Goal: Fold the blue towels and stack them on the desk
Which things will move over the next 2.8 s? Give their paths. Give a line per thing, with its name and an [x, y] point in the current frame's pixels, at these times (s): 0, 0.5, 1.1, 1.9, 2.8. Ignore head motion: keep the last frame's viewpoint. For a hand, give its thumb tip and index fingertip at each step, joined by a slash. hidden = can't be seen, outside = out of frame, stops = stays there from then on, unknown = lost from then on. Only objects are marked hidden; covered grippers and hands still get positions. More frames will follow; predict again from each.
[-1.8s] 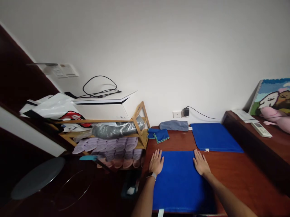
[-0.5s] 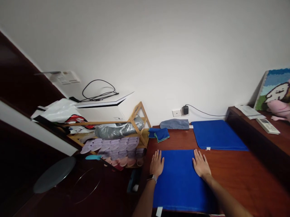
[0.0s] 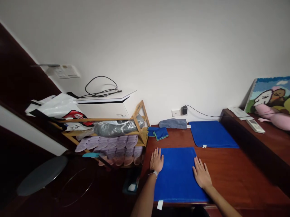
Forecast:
royal blue towel: [179, 174] [179, 174] [179, 174] [179, 174] [182, 186]
left hand: [161, 155]/[160, 148] [190, 169]/[189, 160] [160, 168]/[157, 159] [168, 184]/[169, 171] [150, 210]/[157, 203]
right hand: [193, 166]/[194, 158] [194, 167]/[194, 158] [195, 174]/[196, 164] [195, 180]/[195, 169] [221, 216]/[211, 210]

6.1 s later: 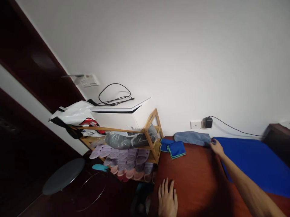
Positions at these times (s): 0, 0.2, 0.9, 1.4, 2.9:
gray-blue towel with white lettering: [193, 138] [191, 138] [230, 206] outside hidden
right hand: [210, 141]/[210, 140] [205, 137]/[207, 137] [218, 203]/[212, 195] outside unknown

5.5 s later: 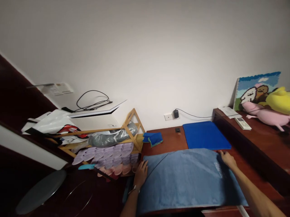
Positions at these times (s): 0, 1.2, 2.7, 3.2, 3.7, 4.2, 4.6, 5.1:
gray-blue towel with white lettering: [186, 180] [184, 174] [185, 179] stops
left hand: [146, 166]/[148, 161] [150, 161]/[150, 155] [149, 162]/[149, 157] [149, 161]/[148, 156] [148, 161]/[147, 156] [150, 161]/[150, 155] [148, 163]/[147, 157] [151, 162]/[151, 156]
right hand: [219, 149]/[221, 153] [221, 150]/[219, 147] [213, 157]/[216, 151] [214, 158]/[215, 151] [214, 158]/[215, 151] [213, 158]/[214, 150] [214, 158]/[217, 150] [199, 155]/[198, 148]

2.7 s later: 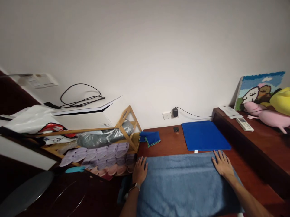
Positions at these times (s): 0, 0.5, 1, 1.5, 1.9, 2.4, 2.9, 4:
left hand: [146, 164]/[146, 158] [146, 162]/[145, 157] [145, 163]/[143, 157] [147, 162]/[147, 156] [144, 164]/[143, 158] [147, 164]/[148, 157] [146, 165]/[146, 158] [153, 176]/[155, 167]
right hand: [213, 159]/[215, 152] [213, 159]/[215, 152] [213, 159]/[215, 152] [212, 159]/[213, 151] [213, 159]/[216, 151] [199, 157]/[198, 149] [216, 160]/[216, 152] [203, 170]/[199, 160]

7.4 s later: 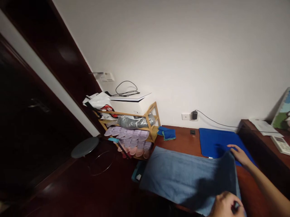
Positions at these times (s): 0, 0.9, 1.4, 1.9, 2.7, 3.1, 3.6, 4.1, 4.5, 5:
gray-blue towel with white lettering: [193, 179] [163, 173] [164, 171] [159, 172] [170, 187] [181, 205] outside [179, 173] [178, 170] [180, 173]
left hand: [235, 203]/[237, 203] [141, 190]/[144, 191] unknown
right hand: [224, 144]/[221, 145] [151, 150]/[153, 148] [150, 150]/[153, 150] [154, 147]/[154, 146] [209, 159]/[212, 160] [236, 186]/[233, 182] [265, 178]/[260, 167] [174, 155]/[170, 152] [196, 189]/[193, 176] [199, 175]/[199, 167]

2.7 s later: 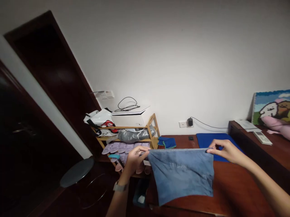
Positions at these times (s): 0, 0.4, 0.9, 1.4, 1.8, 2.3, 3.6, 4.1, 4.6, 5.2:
gray-blue towel with white lettering: [183, 174] [194, 181] [210, 184] [186, 174] [184, 173] [187, 177] [186, 174] stops
left hand: [148, 152]/[146, 153] [155, 159]/[151, 160] [170, 179]/[168, 184] [165, 188]/[165, 190] [164, 193]/[166, 194] [162, 189]/[165, 188] [176, 158]/[176, 152] [181, 161]/[181, 155] [171, 164]/[171, 158] [184, 168]/[185, 160]
right hand: [208, 151]/[211, 153] [229, 165]/[228, 166] [246, 155]/[243, 150] [178, 161]/[175, 159] [204, 192]/[199, 180] [204, 178]/[203, 171] [199, 164]/[201, 158] [200, 164]/[202, 159] [196, 165]/[197, 158] [196, 161]/[197, 155]

